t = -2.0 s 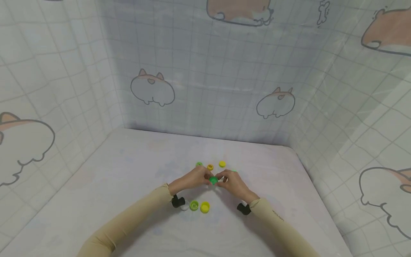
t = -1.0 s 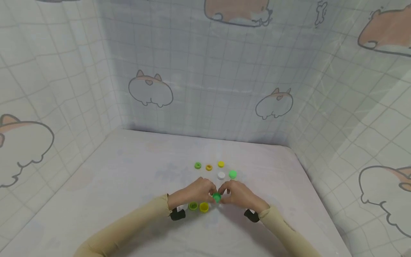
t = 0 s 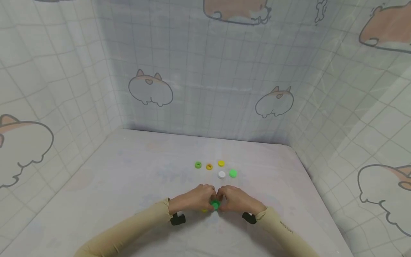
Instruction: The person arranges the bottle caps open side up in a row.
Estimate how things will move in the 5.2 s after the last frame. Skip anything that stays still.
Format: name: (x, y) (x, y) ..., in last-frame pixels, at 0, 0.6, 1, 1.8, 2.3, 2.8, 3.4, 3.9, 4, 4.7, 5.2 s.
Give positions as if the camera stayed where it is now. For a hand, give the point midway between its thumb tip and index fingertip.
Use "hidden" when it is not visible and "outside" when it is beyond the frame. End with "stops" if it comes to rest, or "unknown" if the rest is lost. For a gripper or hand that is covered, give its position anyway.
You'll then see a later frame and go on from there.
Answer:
left hand: (209, 209) (210, 211) (209, 203) (199, 190) (195, 183) (192, 173) (189, 166) (189, 169) (190, 169) (191, 169) (191, 165)
right hand: (212, 207) (210, 208) (209, 200) (209, 185) (207, 179) (199, 171) (191, 166) (192, 168) (192, 168) (193, 167) (193, 164)

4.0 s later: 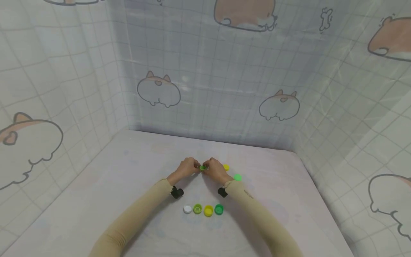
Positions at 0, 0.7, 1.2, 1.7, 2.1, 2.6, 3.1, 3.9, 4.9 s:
light green bottle cap: (202, 168) (203, 167) (203, 164) (205, 162) (207, 165) (209, 170) (207, 169) (210, 173) (219, 177)
left hand: (194, 170) (195, 170) (196, 167) (199, 165) (200, 168) (202, 169) (203, 171) (204, 177) (212, 183)
right hand: (197, 169) (197, 169) (198, 165) (200, 165) (201, 167) (203, 170) (202, 169) (204, 176) (214, 181)

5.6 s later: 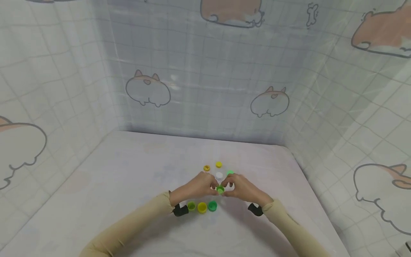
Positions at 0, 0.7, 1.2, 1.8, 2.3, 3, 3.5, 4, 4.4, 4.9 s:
light green bottle cap: (220, 190) (224, 205) (222, 205) (221, 205) (220, 204) (222, 207) stops
left hand: (214, 194) (217, 209) (215, 211) (215, 210) (216, 208) (208, 193) (208, 181) (208, 177) (210, 180) (213, 179)
right hand: (216, 193) (219, 208) (217, 209) (217, 209) (216, 204) (215, 188) (213, 176) (212, 174) (213, 178) (214, 179)

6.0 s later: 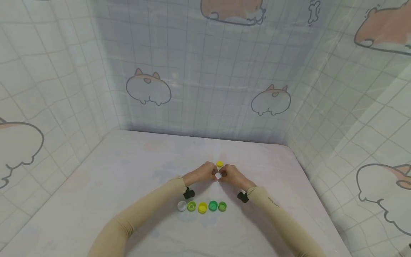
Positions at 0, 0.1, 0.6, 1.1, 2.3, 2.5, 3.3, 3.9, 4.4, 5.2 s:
white bottle cap: (218, 175) (218, 175) (219, 176) (218, 177) (218, 174) (217, 175) (218, 178) (227, 188) (234, 200) (233, 204)
left hand: (212, 179) (212, 179) (212, 179) (212, 179) (212, 176) (211, 179) (212, 182) (220, 192) (227, 205) (226, 209)
right hand: (213, 179) (213, 179) (213, 179) (213, 178) (213, 175) (213, 178) (213, 182) (222, 191) (229, 203) (229, 208)

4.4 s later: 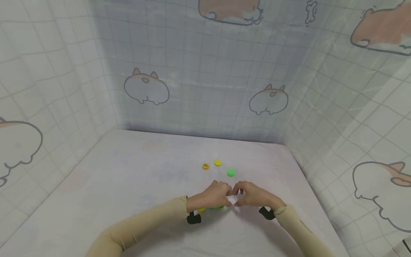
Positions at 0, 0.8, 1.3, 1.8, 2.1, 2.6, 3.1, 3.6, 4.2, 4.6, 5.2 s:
left hand: (226, 204) (225, 209) (224, 211) (215, 196) (207, 190) (196, 176) (194, 165) (197, 168) (197, 168) (197, 168) (199, 171)
right hand: (228, 202) (228, 207) (225, 207) (217, 195) (211, 188) (203, 175) (198, 167) (199, 168) stops

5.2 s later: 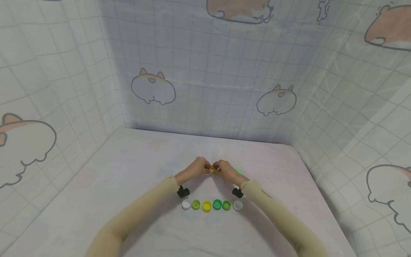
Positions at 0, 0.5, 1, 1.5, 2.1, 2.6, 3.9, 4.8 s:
orange-yellow bottle cap: (213, 169) (213, 175) (215, 177) (217, 173) (215, 174) (212, 176) (236, 180) (252, 201)
left hand: (206, 172) (207, 179) (209, 180) (210, 175) (210, 178) (207, 179) (230, 185) (244, 205)
right hand: (207, 171) (208, 177) (209, 179) (212, 173) (209, 174) (208, 178) (232, 183) (249, 204)

